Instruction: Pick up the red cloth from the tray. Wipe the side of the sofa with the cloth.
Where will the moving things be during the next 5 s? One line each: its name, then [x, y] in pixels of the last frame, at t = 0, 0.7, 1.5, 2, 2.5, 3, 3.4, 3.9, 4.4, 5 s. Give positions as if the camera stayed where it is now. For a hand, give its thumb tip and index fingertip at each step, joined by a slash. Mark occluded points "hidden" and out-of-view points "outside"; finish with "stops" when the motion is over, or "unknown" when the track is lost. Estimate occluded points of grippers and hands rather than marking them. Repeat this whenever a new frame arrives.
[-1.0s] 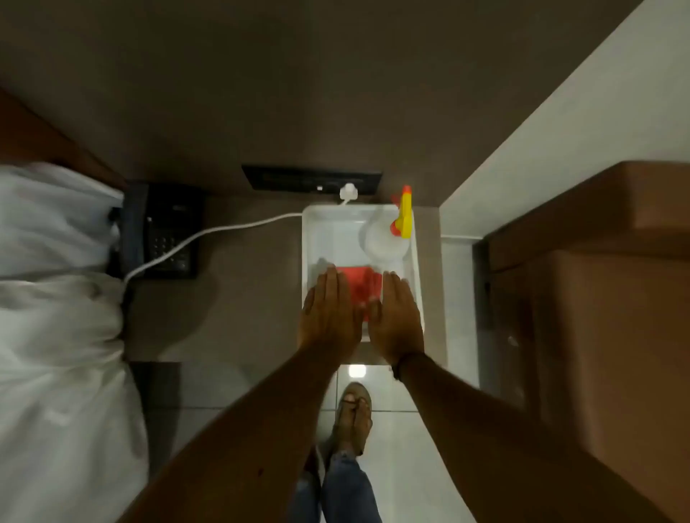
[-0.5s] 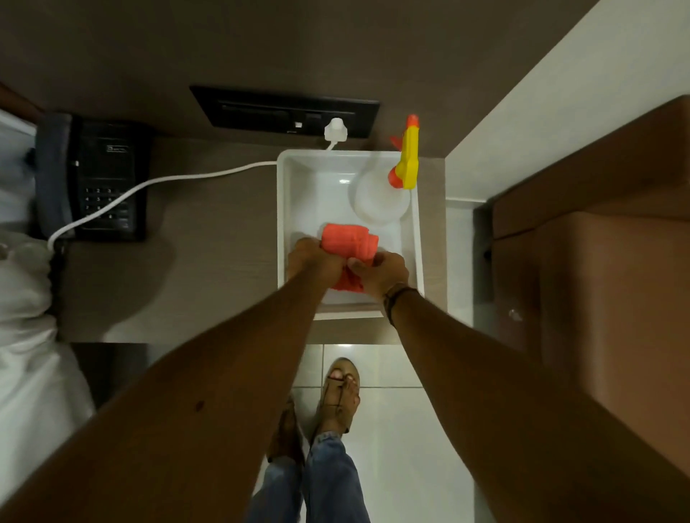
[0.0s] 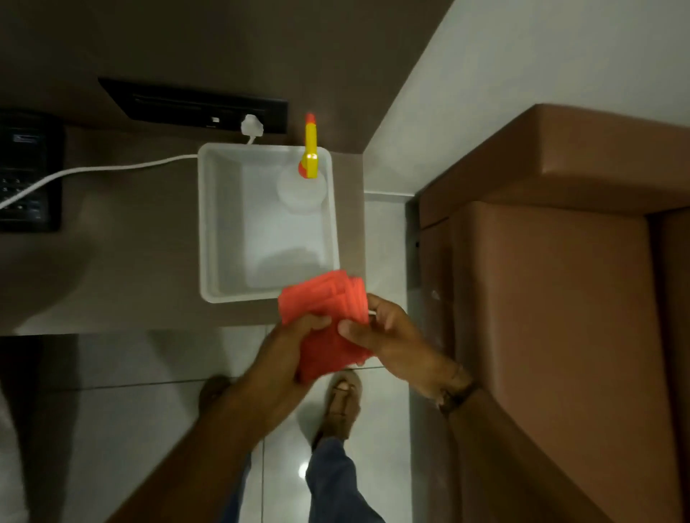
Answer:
red cloth: [325, 320] [418, 272] [431, 270] [434, 277] [435, 310] [426, 342] [441, 330] [441, 358] [433, 388] [445, 432]
left hand: [334, 330]/[337, 309] [430, 277]/[428, 268] [435, 274]/[433, 261] [437, 281]/[437, 267] [437, 318]/[433, 303] [431, 343]/[430, 328] [443, 336]/[441, 319] [441, 366]/[436, 348] [439, 395]/[435, 378] [452, 440]/[444, 415]
right hand: [344, 328]/[337, 309] [465, 323]/[466, 295] [462, 325]/[464, 293] [466, 334]/[467, 302] [469, 357]/[470, 324] [476, 384]/[476, 353] [476, 384]/[476, 354] [475, 391]/[476, 360] [479, 430]/[483, 396] [483, 475]/[486, 440]

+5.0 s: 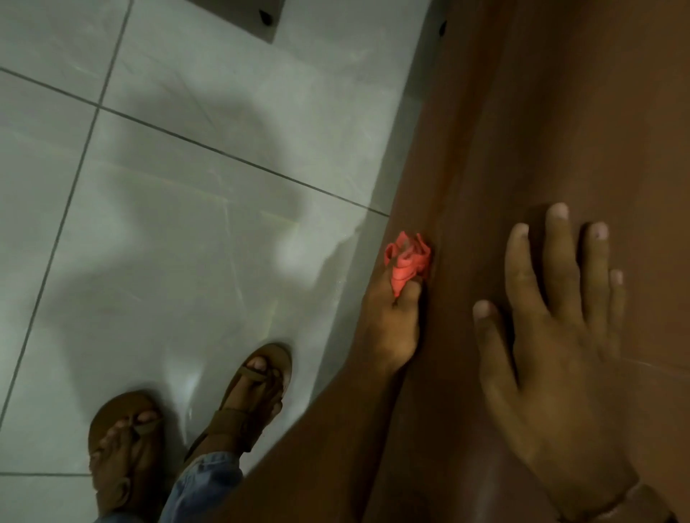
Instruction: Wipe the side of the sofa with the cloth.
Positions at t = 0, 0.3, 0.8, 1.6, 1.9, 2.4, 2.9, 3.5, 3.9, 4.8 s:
red cloth: [408, 261] [373, 292] [378, 331] [366, 411] [342, 442] [329, 495] outside outside outside outside
left hand: [421, 270]/[416, 233] [386, 297]/[380, 271] [392, 348]/[388, 308] [367, 436]/[369, 387] [352, 468]/[353, 418] [336, 520]/[333, 463] outside/[321, 503] outside outside unknown
right hand: [489, 309]/[523, 232] [486, 351]/[523, 274] [472, 403]/[510, 328] [454, 514]/[492, 437] outside outside outside outside outside unknown

